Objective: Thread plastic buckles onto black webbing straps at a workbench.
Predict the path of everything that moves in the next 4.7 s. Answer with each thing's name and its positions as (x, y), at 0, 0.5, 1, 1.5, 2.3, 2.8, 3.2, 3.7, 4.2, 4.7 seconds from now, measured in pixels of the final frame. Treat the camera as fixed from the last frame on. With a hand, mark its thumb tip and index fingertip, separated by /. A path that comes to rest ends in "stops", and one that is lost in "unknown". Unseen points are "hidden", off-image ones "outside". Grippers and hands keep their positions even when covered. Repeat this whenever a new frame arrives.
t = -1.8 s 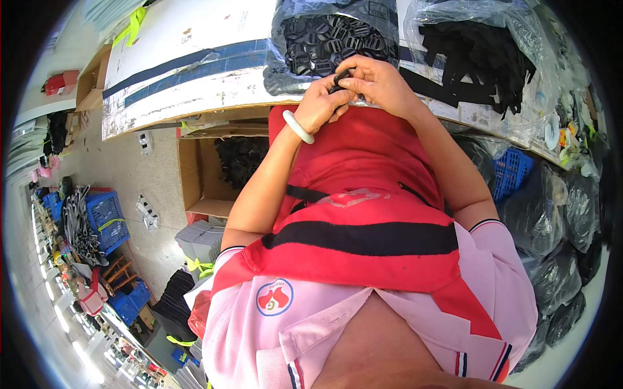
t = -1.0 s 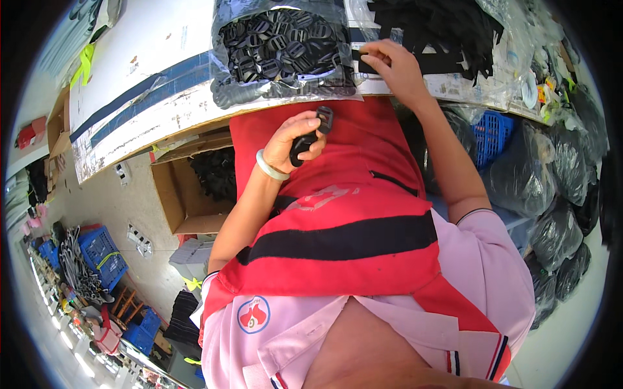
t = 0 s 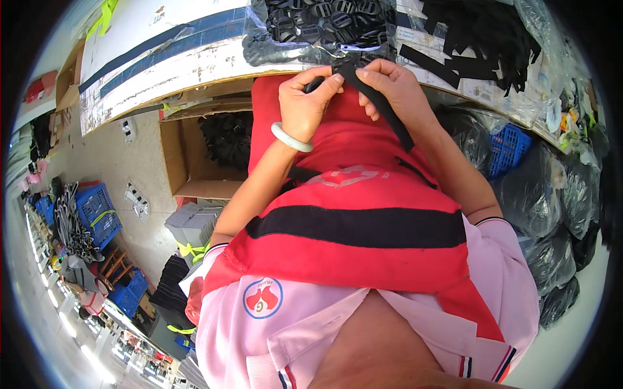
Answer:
black plastic buckle: (342, 70) (338, 72) (332, 82) (332, 81) (326, 114) hidden hidden hidden hidden hidden
black webbing strap: (382, 103) (365, 105) (347, 95) (336, 100) (326, 120) hidden hidden hidden hidden hidden
black plastic buckle: hidden hidden hidden hidden hidden hidden (302, 124) (308, 116) (358, 98) (335, 79)
handful of black buckles: (312, 85) (300, 86) (299, 88) (300, 96) (291, 125) (207, 167) (292, 134) (295, 131) (313, 134) (318, 147)
left hand: (339, 79)/(339, 74) (325, 83)/(328, 79) (323, 80)/(324, 78) (322, 88)/(321, 80) (318, 122)/(319, 110) (226, 157)/(228, 150) (314, 134)/(316, 129) (317, 127)/(322, 111) (331, 131)/(335, 130) (322, 117)/(333, 129)
right hand: (361, 73)/(361, 83) (349, 72)/(341, 72) (349, 82)/(351, 88) (341, 82)/(342, 92) (332, 100)/(335, 93) (313, 124)/(309, 121) (310, 131)/(309, 128) (317, 120)/(319, 123) (341, 131)/(338, 131) (372, 110)/(364, 102)

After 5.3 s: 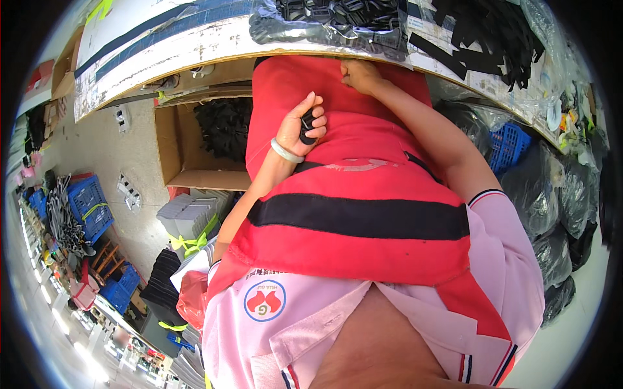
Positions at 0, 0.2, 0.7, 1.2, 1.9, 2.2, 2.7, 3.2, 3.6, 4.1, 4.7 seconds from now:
black plastic buckle: (351, 83) (354, 88) (350, 107) (363, 115) (339, 80) (337, 80) (331, 80) (329, 83) (335, 115) (335, 126) (223, 138)
black webbing strap: hidden hidden hidden (427, 28) (362, 103) (351, 97) (349, 77) (335, 95) (331, 103) (333, 107) (229, 138)
handful of black buckles: (308, 126) (309, 128) (321, 110) (331, 116) (313, 94) (319, 102) (302, 92) (297, 99) (295, 131) (298, 138) (210, 159)
left hand: (309, 96)/(319, 102) (315, 96)/(324, 96) (342, 108)/(343, 109) (356, 122)/(356, 120) (337, 90)/(335, 86) (336, 94)/(333, 85) (325, 81)/(330, 82) (324, 90)/(324, 82) (328, 121)/(330, 110) (331, 130)/(334, 120) (238, 147)/(229, 128)
right hand: (343, 82)/(345, 75) (350, 92)/(352, 86) (411, 59)/(410, 54) (434, 34)/(438, 29) (358, 86)/(357, 92) (353, 80)/(348, 83) (357, 78)/(357, 76) (342, 82)/(343, 92) (346, 92)/(343, 94) (342, 90)/(340, 90) (311, 121)/(304, 113)

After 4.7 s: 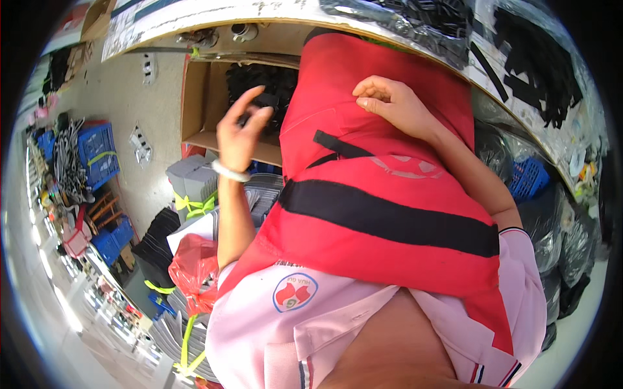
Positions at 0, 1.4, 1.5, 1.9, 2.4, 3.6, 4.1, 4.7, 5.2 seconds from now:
black plastic buckle: hidden (383, 78) (385, 76) (389, 72) (389, 72) (386, 86) (375, 96) hidden hidden
black webbing strap: (489, 71) (472, 54) (481, 64) (424, 115) (413, 106) (381, 93) (373, 92) hidden hidden
handful of black buckles: (243, 120) (367, 101) (369, 101) (362, 85) (361, 90) (348, 95) (336, 103) (315, 107) (344, 112)
left hand: (276, 114)/(271, 92) (374, 75)/(384, 82) (381, 75)/(387, 84) (388, 82)/(393, 76) (382, 86)/(384, 77) (377, 90)/(382, 82) (363, 100)/(370, 94) (331, 100)/(334, 76) (354, 75)/(372, 88)
right hand: (360, 103)/(353, 94) (473, 58)/(481, 59) (477, 56)/(480, 57) (406, 80)/(402, 89) (402, 71)/(390, 71) (399, 81)/(391, 86) (381, 80)/(384, 75) (344, 110)/(340, 108) (375, 94)/(373, 101)

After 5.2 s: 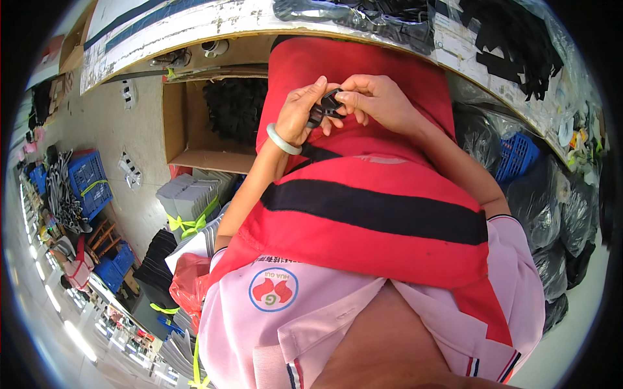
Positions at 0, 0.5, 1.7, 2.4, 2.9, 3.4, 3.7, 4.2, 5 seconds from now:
black plastic buckle: (332, 100) (356, 83) (379, 115) (370, 110) (372, 109) (371, 108) (370, 106) (365, 91) (365, 64)
handful of black buckles: (315, 116) (350, 118) (354, 107) (344, 122) (345, 122) (345, 121) (343, 120) (338, 113) (344, 97)
bunch of black webbing straps: hidden hidden hidden (536, 49) (531, 40) (447, 17) (452, 20) (463, 29) (463, 29)
left hand: (320, 78)/(341, 88) (354, 86)/(362, 104) (374, 113)/(374, 117) (366, 110)/(367, 111) (366, 108)/(367, 109) (366, 108)/(368, 109) (365, 106)/(367, 107) (357, 93)/(356, 99) (357, 69)/(361, 73)
right hand: (343, 94)/(343, 102) (370, 97)/(367, 98) (420, 102)/(418, 93) (467, 47)/(475, 27) (530, 43)/(531, 27) (454, 40)/(451, 19) (465, 36)/(468, 18) outside (414, 39)/(409, 37)

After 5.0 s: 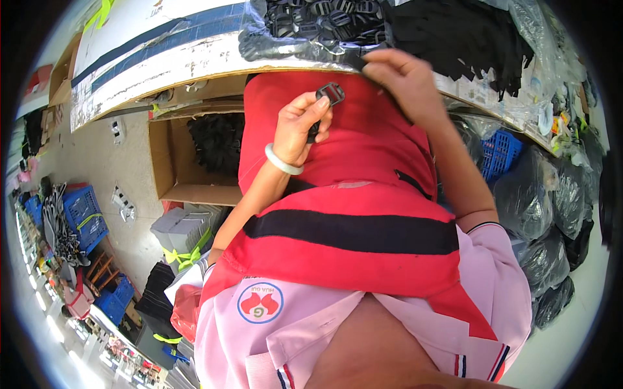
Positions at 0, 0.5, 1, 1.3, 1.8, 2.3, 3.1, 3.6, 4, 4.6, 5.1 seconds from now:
black plastic buckle: (331, 94) (323, 102) (318, 99) (321, 103) (318, 100) (320, 103) (319, 139) hidden hidden hidden hidden
black webbing strap: (387, 91) (361, 115) (358, 122) (353, 126) (331, 104) (323, 118) (317, 127) hidden hidden hidden hidden
black plastic buckle: hidden hidden hidden hidden hidden hidden hidden hidden (294, 138) (297, 106) (316, 107)
handful of black buckles: (313, 129) (302, 119) (300, 122) (296, 124) (305, 126) (305, 130) (258, 157) (233, 173) hidden hidden hidden
left hand: (323, 101)/(328, 103) (323, 108)/(329, 110) (320, 108)/(323, 102) (318, 113)/(321, 105) (311, 97)/(317, 97) (314, 113)/(317, 103) (306, 142)/(315, 136) (224, 145)/(228, 130) (278, 103)/(299, 97) (296, 110)/(301, 106) (313, 113)/(319, 116)
right hand: (375, 63)/(371, 61) (338, 92)/(334, 95) (331, 95)/(326, 105) (332, 96)/(324, 100) (334, 95)/(334, 97) (332, 99)/(327, 106) (323, 111)/(323, 105) (291, 146)/(286, 140) (302, 133)/(302, 132) (396, 62)/(394, 55) (413, 18)/(415, 8)

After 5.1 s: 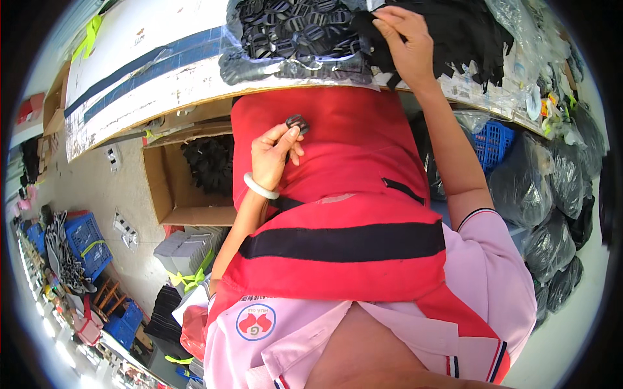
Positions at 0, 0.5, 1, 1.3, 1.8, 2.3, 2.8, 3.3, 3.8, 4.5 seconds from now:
black plastic buckle: (297, 124) (291, 112) (289, 117) (289, 115) (291, 125) (289, 124) (296, 151) (268, 178) hidden hidden
black webbing strap: (387, 44) (329, 143) (327, 138) (323, 141) (301, 114) (297, 139) (296, 159) (269, 164) hidden hidden
left hand: (295, 130)/(301, 133) (293, 126)/(295, 121) (291, 128)/(289, 120) (290, 130)/(288, 123) (282, 122)/(288, 119) (285, 131)/(285, 123) (290, 159)/(289, 150) (258, 181)/(259, 175) (270, 153)/(273, 128) (284, 154)/(293, 159)
right hand: (379, 21)/(380, 10) (307, 120)/(309, 129) (305, 113)/(304, 122) (300, 117)/(296, 115) (301, 122)/(305, 124) (297, 125)/(302, 134) (300, 136)/(298, 133) (290, 143)/(287, 134) (283, 180)/(281, 177) (364, 116)/(357, 108)

